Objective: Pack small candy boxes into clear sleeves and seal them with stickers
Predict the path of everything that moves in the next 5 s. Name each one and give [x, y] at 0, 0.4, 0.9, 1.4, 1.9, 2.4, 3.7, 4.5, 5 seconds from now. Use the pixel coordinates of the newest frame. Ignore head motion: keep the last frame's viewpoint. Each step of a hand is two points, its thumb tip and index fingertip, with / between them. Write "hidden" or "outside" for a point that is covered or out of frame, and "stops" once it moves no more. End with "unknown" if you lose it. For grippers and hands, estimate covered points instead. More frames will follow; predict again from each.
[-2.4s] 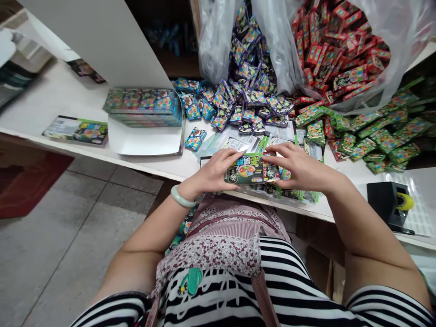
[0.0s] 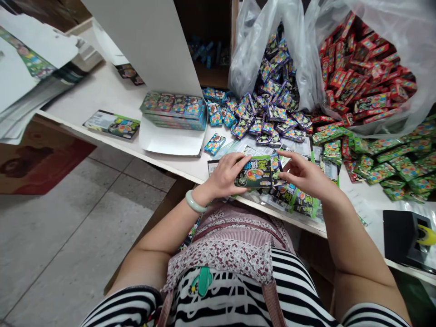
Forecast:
clear sleeve with black-green printed card: [249, 173] [246, 170] [205, 183] [195, 174] [235, 167] [242, 169] [243, 181] [245, 179] [249, 169]
blue candy box: [215, 144] [215, 144] [214, 146] [225, 133] [273, 149] [270, 159] [276, 185] [270, 180] hidden
left hand: [249, 189]/[251, 154] [248, 189]/[249, 152] [213, 202]/[209, 164] [206, 193]/[193, 156] [239, 186]/[232, 151] [245, 186]/[240, 152] [240, 201]/[248, 165] [243, 198]/[248, 162] [252, 188]/[249, 151]
right hand: [277, 175]/[274, 154] [266, 172]/[260, 169] [211, 150]/[218, 139] [232, 132]/[236, 123] [278, 163]/[289, 153] [275, 173]/[279, 163] [272, 197]/[260, 171] [262, 199]/[257, 165] [264, 183]/[267, 162]

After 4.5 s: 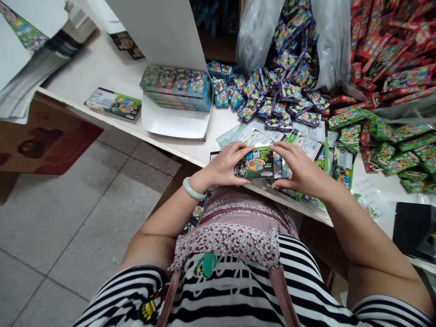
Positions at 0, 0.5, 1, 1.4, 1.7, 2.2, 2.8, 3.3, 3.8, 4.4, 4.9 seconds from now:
clear sleeve with black-green printed card: [253, 163] [259, 153] [270, 183] [268, 183] [273, 192] [280, 194] [278, 191] [276, 192] [276, 191] [281, 195] [278, 189]
left hand: [250, 184]/[257, 146] [260, 173]/[259, 132] [262, 173]/[258, 145] [258, 176]/[258, 152] [263, 176]/[266, 160] [278, 165]/[276, 165] [282, 163]/[274, 165] [279, 164]/[273, 165] [276, 165]/[271, 170] [274, 171]/[276, 166] [268, 162]/[269, 156]
right hand: [270, 185]/[267, 148] [274, 168]/[279, 145] [290, 164]/[303, 150] [284, 169]/[284, 159] [290, 166]/[287, 166] [293, 171]/[297, 170] [289, 167]/[293, 167] [288, 166]/[292, 166] [292, 167]/[294, 173] [295, 170]/[292, 171] [380, 182]/[375, 181]

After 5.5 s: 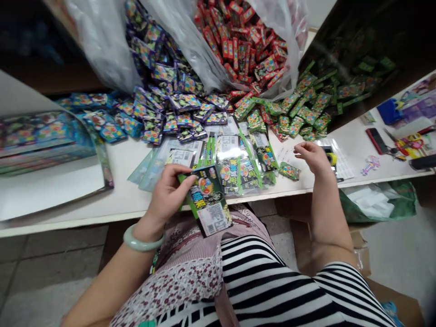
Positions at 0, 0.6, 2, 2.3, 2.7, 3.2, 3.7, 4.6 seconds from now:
clear sleeve with black-green printed card: [209, 200] [187, 210] outside stops
clear sleeve with black-green printed card: hidden [164, 181] [164, 181] [172, 186] [172, 183] [171, 192] [167, 196] [168, 192]
left hand: [195, 175]/[191, 171] [195, 178]/[195, 178] [31, 150]/[28, 128] [165, 184]/[148, 173] [178, 189]/[159, 179] [176, 195]/[159, 186] [159, 198]/[165, 186] [164, 194]/[167, 176]
right hand: [292, 147]/[297, 150] [189, 176]/[204, 173] [190, 189]/[196, 189] [182, 169]/[179, 158] [179, 179]/[175, 154] [180, 188]/[175, 159] [181, 174]/[176, 156] [173, 184]/[179, 184]

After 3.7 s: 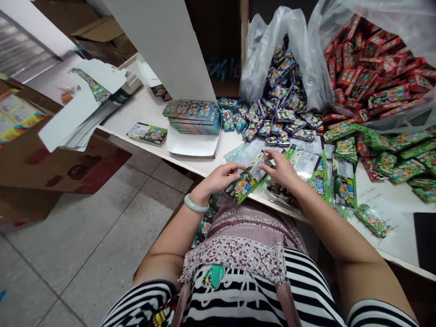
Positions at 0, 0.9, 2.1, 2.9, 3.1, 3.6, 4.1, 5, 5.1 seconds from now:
clear sleeve with black-green printed card: [248, 178] [258, 174] [260, 171] [261, 199] [259, 201] [257, 201] [252, 198] [266, 198] [267, 198]
left hand: [241, 176]/[247, 171] [248, 175]/[254, 164] [255, 163]/[256, 153] [253, 171]/[257, 171] [256, 169]/[256, 173] [258, 175]/[255, 173] [253, 171]/[251, 175] [253, 172]/[253, 169] [255, 172]/[255, 168]
right hand: [258, 167]/[260, 152] [261, 171]/[260, 173] [267, 185]/[268, 178] [282, 178]/[283, 182] [279, 176]/[282, 179] [272, 180]/[276, 179] [269, 174]/[272, 177] [374, 185]/[370, 182] [383, 190]/[380, 189]

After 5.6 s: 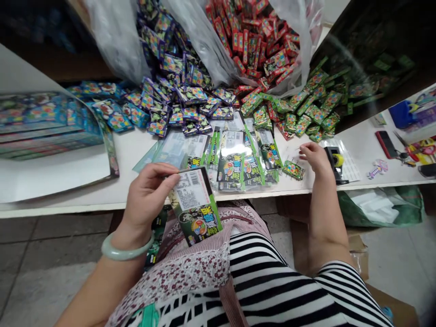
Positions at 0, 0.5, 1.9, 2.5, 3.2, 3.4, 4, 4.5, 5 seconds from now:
clear sleeve with black-green printed card: [196, 205] [183, 212] [191, 207] [185, 208] [186, 208] [187, 208] [188, 212] [166, 180] [183, 164]
green candy box: [262, 118] [262, 118] [262, 118] [262, 118] [262, 118] [262, 118] [262, 118] [261, 118] [254, 126]
left hand: [180, 176]/[176, 174] [176, 178]/[176, 180] [178, 175]/[178, 177] [175, 173]/[177, 176] [173, 174]/[176, 176] [181, 176]/[176, 175] [181, 181]/[182, 172] [124, 154]/[126, 153] [151, 171]/[142, 162]
right hand: [297, 146]/[300, 148] [164, 179]/[182, 174] [180, 168]/[188, 166] [179, 164]/[188, 163] [173, 172]/[184, 169] [174, 172]/[183, 168] [176, 182]/[179, 177] [260, 115]/[269, 107] [259, 131]/[259, 120]

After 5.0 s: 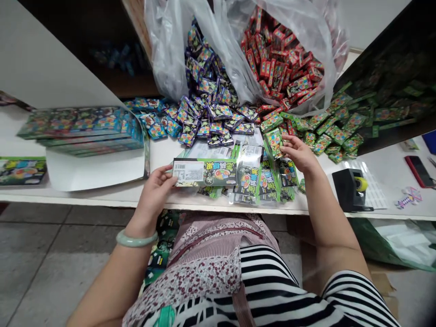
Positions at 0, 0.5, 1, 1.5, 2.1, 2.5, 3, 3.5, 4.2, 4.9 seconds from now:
clear sleeve with black-green printed card: [206, 173] [203, 176] [206, 173] [207, 178] [210, 185] [211, 177] [206, 178] [206, 181] [191, 177] [190, 177]
green candy box: [275, 143] [265, 157] [261, 163] [242, 169] [242, 182] [235, 170] hidden hidden hidden hidden
left hand: [179, 177]/[171, 168] [195, 185]/[186, 162] [208, 191]/[206, 157] [211, 196]/[207, 160] [211, 201]/[210, 165] [214, 199]/[208, 161] [212, 195]/[203, 161] [210, 197]/[203, 164] [200, 198]/[184, 160] [200, 198]/[183, 161]
right hand: [279, 148]/[280, 138] [267, 164]/[270, 150] [259, 174]/[257, 150] [243, 178]/[233, 152] [247, 192]/[231, 173] [233, 188]/[223, 156] [232, 172]/[224, 160] [231, 168]/[228, 150] [227, 144]/[225, 140] [228, 144]/[224, 138]

